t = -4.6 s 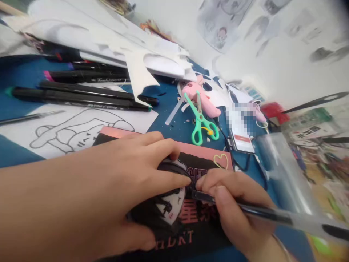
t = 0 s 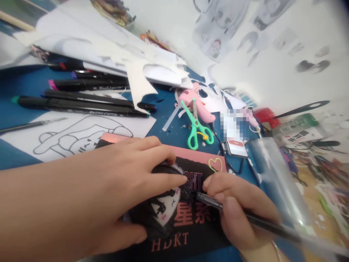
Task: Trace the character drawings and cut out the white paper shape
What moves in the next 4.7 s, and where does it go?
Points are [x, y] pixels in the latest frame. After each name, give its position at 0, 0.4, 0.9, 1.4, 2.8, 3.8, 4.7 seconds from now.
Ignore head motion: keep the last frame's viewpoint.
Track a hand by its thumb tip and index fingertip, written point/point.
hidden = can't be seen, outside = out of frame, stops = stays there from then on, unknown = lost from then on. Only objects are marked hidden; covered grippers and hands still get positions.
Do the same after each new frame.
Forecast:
black gel pen with clear barrel: [264, 224] [263, 214] [209, 205] [217, 212] [279, 217] [259, 216] [269, 225]
black-haired anime girl head cutout: hidden [163, 186] [164, 182] [169, 189] [167, 197] [165, 201] [165, 202]
right hand: [223, 197]/[212, 208] [223, 170]/[214, 160] [195, 178]/[189, 163] [198, 179]/[190, 167] [208, 194]/[204, 200] [180, 197]/[191, 218] [192, 196]/[198, 220]

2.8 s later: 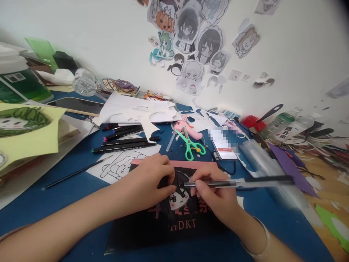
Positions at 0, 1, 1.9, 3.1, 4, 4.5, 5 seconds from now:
black gel pen with clear barrel: [234, 183] [226, 186] [227, 187] [239, 177] [232, 187] [230, 188] [229, 188]
left hand: [174, 185]/[168, 186] [173, 185]/[168, 189] [174, 184]/[168, 189] [181, 184]/[179, 192] [180, 186]/[176, 191] stops
right hand: [197, 181]/[195, 185] [182, 188]/[192, 202] [188, 185]/[195, 200] [202, 174]/[205, 189] [190, 185]/[199, 201] stops

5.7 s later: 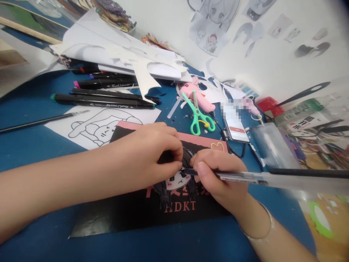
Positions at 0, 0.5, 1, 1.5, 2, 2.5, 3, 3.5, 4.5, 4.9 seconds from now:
black gel pen with clear barrel: [259, 178] [259, 178] [258, 178] [283, 163] [299, 167] [290, 175] [245, 177] [250, 168] [266, 169] [254, 176]
black-haired anime girl head cutout: [176, 175] [176, 175] [176, 175] [176, 174] [176, 172] [175, 173] [185, 157] [190, 150] [178, 168] [179, 166]
left hand: [181, 163]/[173, 170] [181, 163]/[173, 170] [182, 163]/[173, 170] [185, 163]/[173, 170] [178, 152]/[177, 156] [160, 187]/[188, 155] [157, 169]/[200, 151] [182, 136]/[187, 122] [166, 183]/[180, 158] [175, 180]/[188, 147]
right hand: [195, 165]/[205, 184] [194, 165]/[203, 185] [194, 165]/[203, 183] [230, 145]/[230, 165] [242, 143]/[235, 155] [242, 140]/[237, 133] [208, 141]/[197, 135] [212, 138]/[207, 134] [209, 163]/[225, 180] [206, 167]/[216, 180]

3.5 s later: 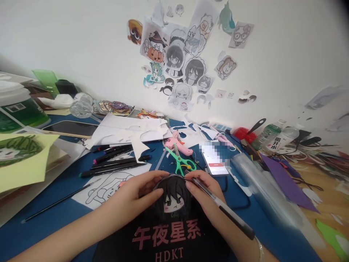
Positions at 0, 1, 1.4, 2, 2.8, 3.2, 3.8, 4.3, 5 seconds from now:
black gel pen with clear barrel: [219, 204] [218, 204] [211, 211] [211, 211] [208, 217] [207, 217] [209, 215] [218, 189] [223, 185]
black-haired anime girl head cutout: [173, 197] [168, 216] [167, 213] [166, 214] [167, 216] [167, 216] [167, 216] [168, 214] [170, 204]
left hand: [164, 189]/[170, 174] [158, 233]/[169, 205] [163, 228]/[173, 194] [163, 227]/[171, 193] [158, 229]/[169, 196] [160, 227]/[168, 197] [157, 226]/[168, 196] [158, 225]/[172, 192] [152, 215]/[171, 181]
right hand: [189, 183]/[185, 180] [186, 206]/[197, 219] [185, 210]/[190, 221] [186, 210]/[194, 221] [185, 215]/[192, 227] [184, 215]/[190, 229] [185, 211]/[189, 225] [197, 191]/[201, 200] [197, 187]/[202, 198]

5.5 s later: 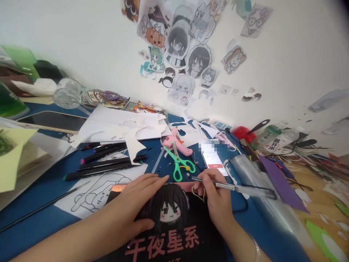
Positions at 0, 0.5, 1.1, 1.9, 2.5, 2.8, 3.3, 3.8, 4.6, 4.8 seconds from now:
black gel pen with clear barrel: [233, 188] [211, 209] [220, 206] [221, 215] [219, 214] [221, 218] [219, 219] [219, 218] [232, 213] [222, 227]
black-haired anime girl head cutout: [170, 207] [170, 197] [173, 193] [161, 212] [157, 225] [158, 225] [158, 226] [158, 226] [163, 225] [166, 222]
left hand: [146, 218]/[166, 180] [142, 210]/[168, 177] [160, 190]/[165, 175] [158, 192]/[164, 181] [154, 218]/[171, 202] [152, 226]/[170, 202] [153, 225]/[171, 202] [155, 224]/[171, 203] [149, 207]/[169, 193] [147, 218]/[177, 190]
right hand: [204, 175]/[200, 180] [189, 182]/[183, 178] [191, 180]/[190, 173] [189, 188]/[180, 186] [185, 207]/[197, 221] [185, 206]/[194, 220] [184, 208]/[195, 220] [183, 208]/[196, 220] [197, 192]/[198, 198] [196, 197]/[195, 190]

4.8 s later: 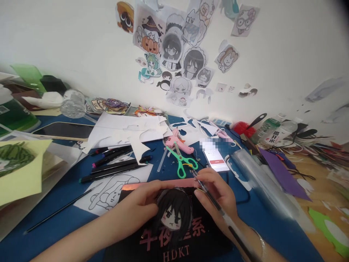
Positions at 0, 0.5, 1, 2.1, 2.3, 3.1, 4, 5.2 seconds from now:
black gel pen with clear barrel: [222, 213] [222, 233] hidden [210, 238] [210, 238] [213, 236] [212, 238] [239, 191]
black-haired anime girl head cutout: [173, 213] [177, 213] [177, 213] [176, 213] [176, 213] [177, 214] [176, 214] [173, 225]
left hand: [156, 211]/[181, 185] [160, 215]/[179, 189] [160, 215]/[180, 190] [161, 213]/[180, 191] [161, 213]/[180, 191] [160, 216]/[180, 194] [159, 216]/[181, 193] [162, 193]/[170, 187]
right hand: [198, 189]/[197, 184] [194, 208]/[194, 220] unknown

